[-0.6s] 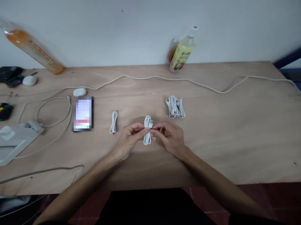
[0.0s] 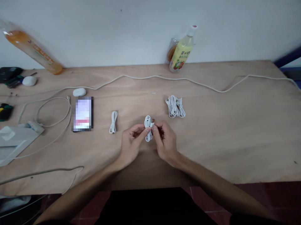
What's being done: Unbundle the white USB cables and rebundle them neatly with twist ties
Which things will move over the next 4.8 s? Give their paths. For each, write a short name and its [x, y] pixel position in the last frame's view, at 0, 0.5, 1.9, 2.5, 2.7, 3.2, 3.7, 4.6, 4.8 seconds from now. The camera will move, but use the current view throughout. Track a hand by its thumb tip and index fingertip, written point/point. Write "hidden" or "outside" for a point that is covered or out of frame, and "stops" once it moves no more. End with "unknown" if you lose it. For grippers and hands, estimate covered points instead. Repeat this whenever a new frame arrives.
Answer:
left hand: [154, 127]/[152, 129] [149, 132]/[151, 129] [150, 126]/[153, 124] [150, 127]/[153, 125] [151, 128]/[153, 125] [150, 130]/[151, 127] [153, 131]/[150, 127] [145, 137]/[153, 130] [145, 135]/[153, 129]

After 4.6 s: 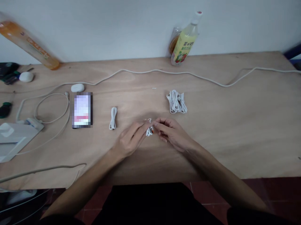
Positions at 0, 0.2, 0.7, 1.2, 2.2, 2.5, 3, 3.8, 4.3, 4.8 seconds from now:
coiled white USB cable: [149, 129] [148, 128] [146, 125] [148, 126] [150, 129] [151, 130] [152, 132] [148, 121] stops
left hand: [145, 133]/[154, 126] [145, 131]/[153, 125] [152, 126]/[148, 122] [151, 128]/[151, 124] [154, 130]/[152, 127] [154, 132]/[152, 127] [154, 133]/[153, 130] [148, 123]/[146, 117] stops
right hand: [150, 122]/[154, 129] [151, 123]/[153, 128] [152, 124]/[151, 126] [154, 122]/[152, 126] [151, 123]/[155, 127] [151, 125]/[154, 126] [151, 128]/[149, 126] [152, 120]/[151, 129] [151, 124]/[148, 123] [147, 130]/[142, 125]

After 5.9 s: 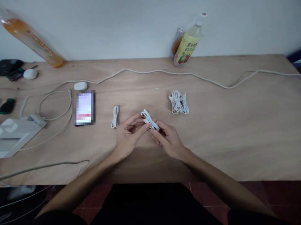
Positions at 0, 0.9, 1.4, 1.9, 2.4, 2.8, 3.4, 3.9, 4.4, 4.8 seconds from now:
coiled white USB cable: [150, 121] [148, 124] [149, 126] [148, 127] [148, 127] [151, 119] [147, 122] stops
left hand: [153, 126]/[147, 114] [153, 127]/[154, 120] [154, 132]/[154, 126] [155, 134]/[153, 129] [154, 134]/[154, 127] [154, 129]/[145, 115] [153, 127]/[151, 119] [151, 128]/[153, 118] [149, 129]/[155, 125] [148, 127]/[156, 127]
right hand: [148, 130]/[148, 131] [151, 131]/[151, 138] [155, 135]/[153, 139] [155, 136]/[153, 143] [154, 136]/[153, 144] [150, 131]/[149, 131] [154, 124]/[151, 135] stops

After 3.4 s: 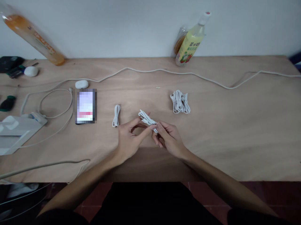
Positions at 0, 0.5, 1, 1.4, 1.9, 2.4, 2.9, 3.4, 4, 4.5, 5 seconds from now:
left hand: [155, 126]/[153, 119] [152, 127]/[154, 117] [151, 128]/[156, 124] [149, 126]/[157, 127] [151, 123]/[149, 126] [148, 124]/[151, 121] [146, 124]/[150, 123] [145, 125]/[149, 123] [153, 127]/[146, 114] [156, 125]/[152, 115] [153, 122]/[150, 113]
right hand: [156, 123]/[152, 134] [156, 122]/[155, 135] [156, 122]/[153, 135] [156, 123]/[153, 136] [156, 121]/[154, 135] [155, 121]/[151, 133] [154, 122]/[151, 134] [154, 122]/[152, 135] [156, 123]/[157, 133] [153, 127]/[161, 139] [154, 121]/[150, 138]

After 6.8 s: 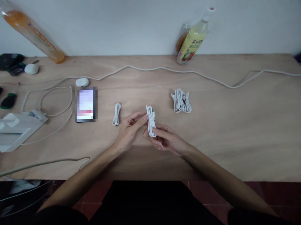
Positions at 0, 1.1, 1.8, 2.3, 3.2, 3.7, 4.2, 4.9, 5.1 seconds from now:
left hand: [150, 115]/[153, 115] [147, 113]/[153, 112] [154, 121]/[154, 111] [154, 121]/[154, 112] [148, 113]/[152, 108] [148, 114]/[151, 106] [150, 116]/[153, 110] [152, 118]/[149, 116] [151, 117]/[149, 116]
right hand: [150, 128]/[144, 138] [150, 130]/[147, 130] [149, 130]/[145, 125] [149, 130]/[144, 122] [147, 131]/[149, 128] [153, 122]/[145, 128] [153, 123]/[147, 131] [148, 127]/[147, 134] [149, 127]/[148, 134]

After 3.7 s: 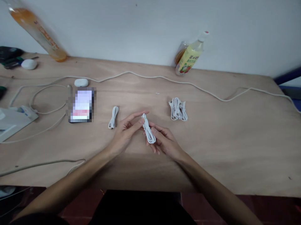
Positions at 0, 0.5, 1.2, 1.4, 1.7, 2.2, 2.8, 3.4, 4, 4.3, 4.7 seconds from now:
coiled white USB cable: [149, 129] [148, 131] [146, 132] [147, 132] [149, 128] [146, 128] [146, 129] [148, 128] [191, 103] [190, 105] [184, 110]
left hand: [146, 119]/[149, 112] [148, 122]/[151, 116] [150, 124]/[146, 121] [148, 123]/[147, 122] [146, 119]/[149, 118] [147, 119]/[144, 119] [146, 119]/[148, 113] [146, 119]/[151, 113] [142, 117]/[151, 113] [143, 119]/[152, 115] [143, 119]/[152, 115]
right hand: [151, 128]/[142, 134] [150, 129]/[143, 137] [145, 133]/[143, 140] [146, 133]/[144, 141] [150, 128]/[146, 136] [146, 134]/[140, 134] [149, 131]/[143, 141] [149, 130]/[142, 136] [187, 106]/[187, 108] [185, 106]/[186, 108] [184, 108]/[185, 112]

